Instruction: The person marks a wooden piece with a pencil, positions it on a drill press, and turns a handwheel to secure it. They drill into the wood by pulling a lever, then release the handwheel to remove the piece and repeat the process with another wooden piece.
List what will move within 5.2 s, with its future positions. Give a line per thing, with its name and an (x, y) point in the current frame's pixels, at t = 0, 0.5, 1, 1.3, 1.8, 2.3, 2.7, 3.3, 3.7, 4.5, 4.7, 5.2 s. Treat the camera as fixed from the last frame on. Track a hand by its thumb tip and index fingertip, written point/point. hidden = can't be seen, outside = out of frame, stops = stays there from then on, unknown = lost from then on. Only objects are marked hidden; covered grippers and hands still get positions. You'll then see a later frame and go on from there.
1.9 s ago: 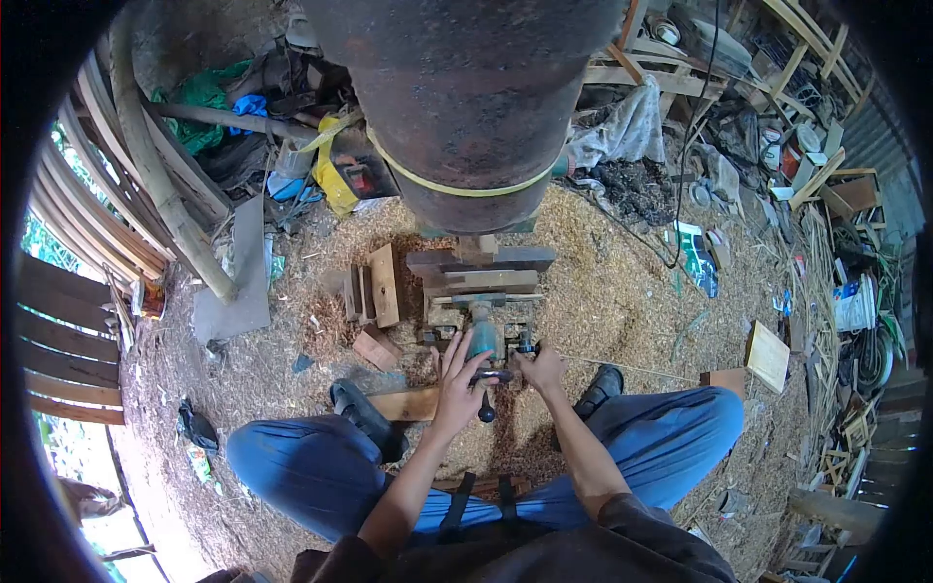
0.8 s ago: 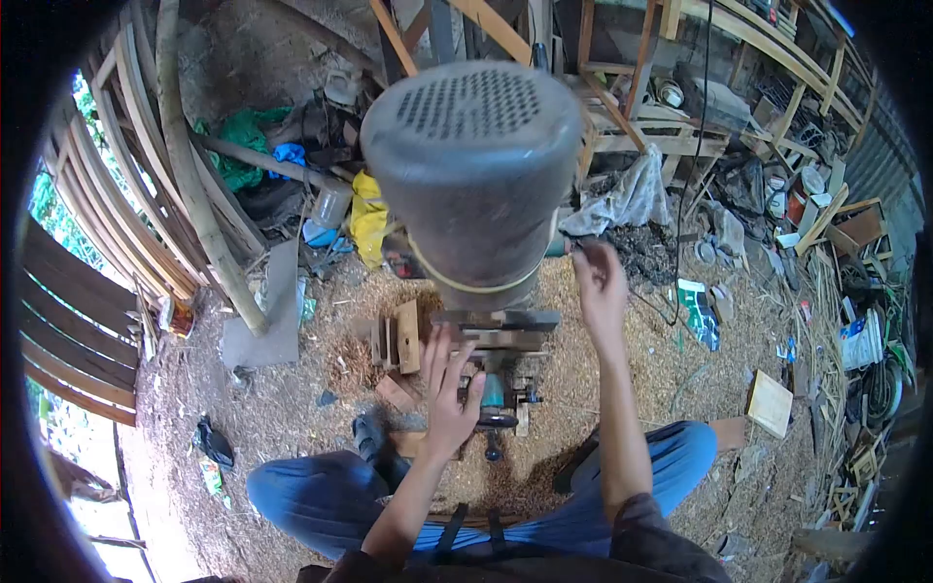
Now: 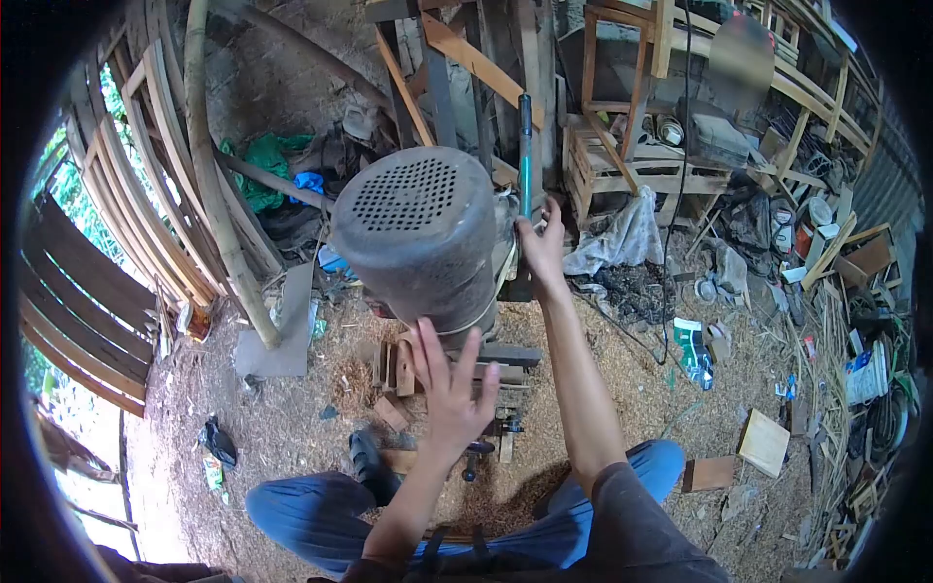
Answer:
green feed lever with black grip: (525, 182) (526, 164) (532, 191) (529, 369) (523, 418) (534, 160) (528, 169) stops
metal lever with black ball knob: (471, 468) (471, 468) (471, 468) (471, 468) (471, 468) (471, 468) (471, 468) (471, 468) (471, 468) (471, 468) (471, 468) (447, 460)
left hand: (491, 368)/(473, 327) (457, 380)/(449, 338) (456, 386)/(442, 337) (456, 393)/(446, 349) (436, 406)/(430, 370) (434, 392)/(426, 354) (450, 425)/(448, 400) (455, 446)/(460, 431) (454, 447)/(460, 434) (456, 446)/(460, 433) (455, 446)/(457, 430) (435, 446)/(438, 435)
right hand: (524, 213)/(547, 197) (534, 223)/(524, 211) (551, 180)/(512, 179) (557, 347)/(509, 346) (542, 428)/(506, 424) (527, 185)/(533, 161) (565, 357)/(571, 342) (476, 467)/(491, 438) (472, 464)/(491, 435) (473, 459)/(490, 434) (470, 459)/(490, 438) (437, 471)/(444, 469)

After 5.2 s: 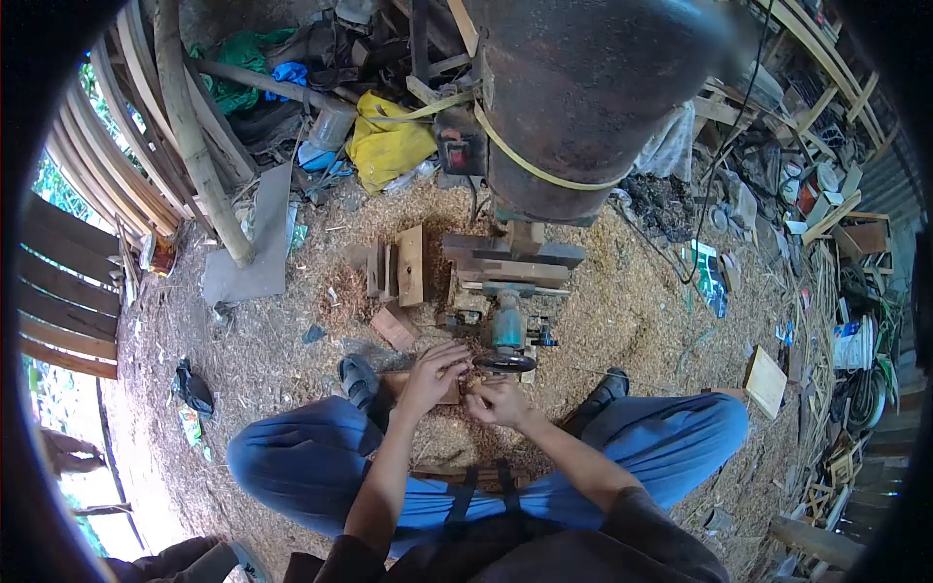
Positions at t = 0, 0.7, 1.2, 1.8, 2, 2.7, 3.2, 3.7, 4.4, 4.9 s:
black handwheel: (504, 361) (505, 361) (506, 362) (523, 363) (524, 362) (530, 363) stops
metal lever with black ball knob: (478, 383) hidden hidden (526, 383) (529, 382) (527, 380) (528, 381) (529, 382) stops
left hand: (464, 367)/(466, 352) (481, 367)/(482, 348) (482, 368)/(481, 351) (495, 366)/(499, 349) (495, 367)/(500, 350) (494, 367)/(504, 349) (501, 367)/(507, 352) (509, 367)/(511, 338) (497, 329)/(492, 290) (446, 171)/(447, 129)
right hand: (467, 398)/(475, 395) (500, 388)/(505, 381) (504, 393)/(504, 393) (541, 394)/(543, 386) (548, 397)/(546, 390) (549, 397)/(547, 394) (543, 394)/(544, 384) (547, 394)/(549, 383) (607, 318)/(607, 308) (655, 232)/(646, 222)

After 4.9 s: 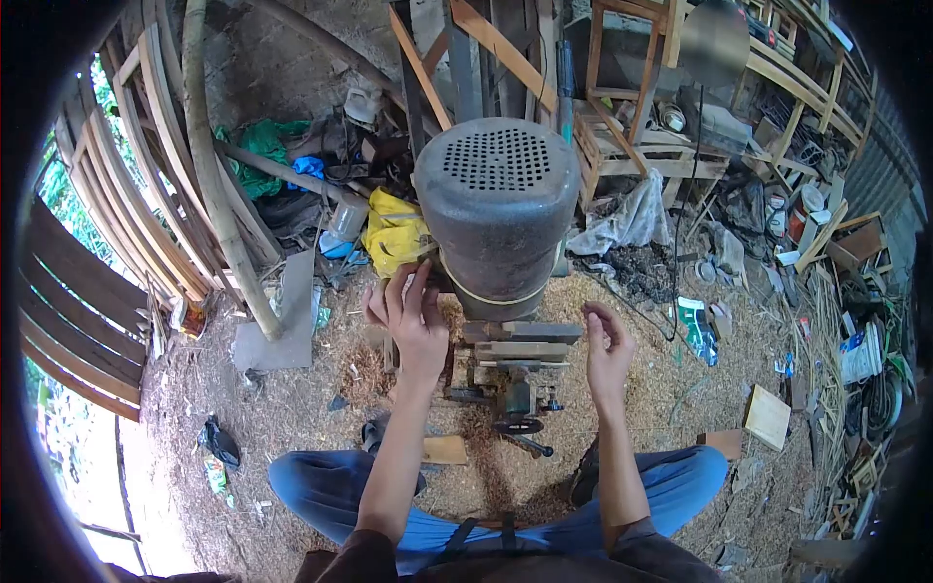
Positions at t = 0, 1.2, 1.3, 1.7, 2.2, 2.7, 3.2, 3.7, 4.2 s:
green feed lever with black grip: (566, 90) (567, 128) (570, 125) (590, 143) (626, 225) (619, 348) (592, 381) (586, 390) (586, 394)
left hand: (429, 290)/(426, 264) (571, 338)/(586, 318) (574, 341)/(590, 320) (552, 353)/(565, 337) (512, 379)/(519, 362) (500, 392)/(509, 376) (484, 397)/(493, 382) (487, 410)/(495, 397) (495, 415)/(503, 403)
right hand: (593, 315)/(588, 306) (571, 113)/(572, 105) (576, 95)/(568, 97) (608, 120)/(590, 112) (651, 172)/(617, 200) (623, 398)/(601, 377) (609, 465)/(587, 440) (587, 472)/(577, 457) (585, 480)/(575, 465)

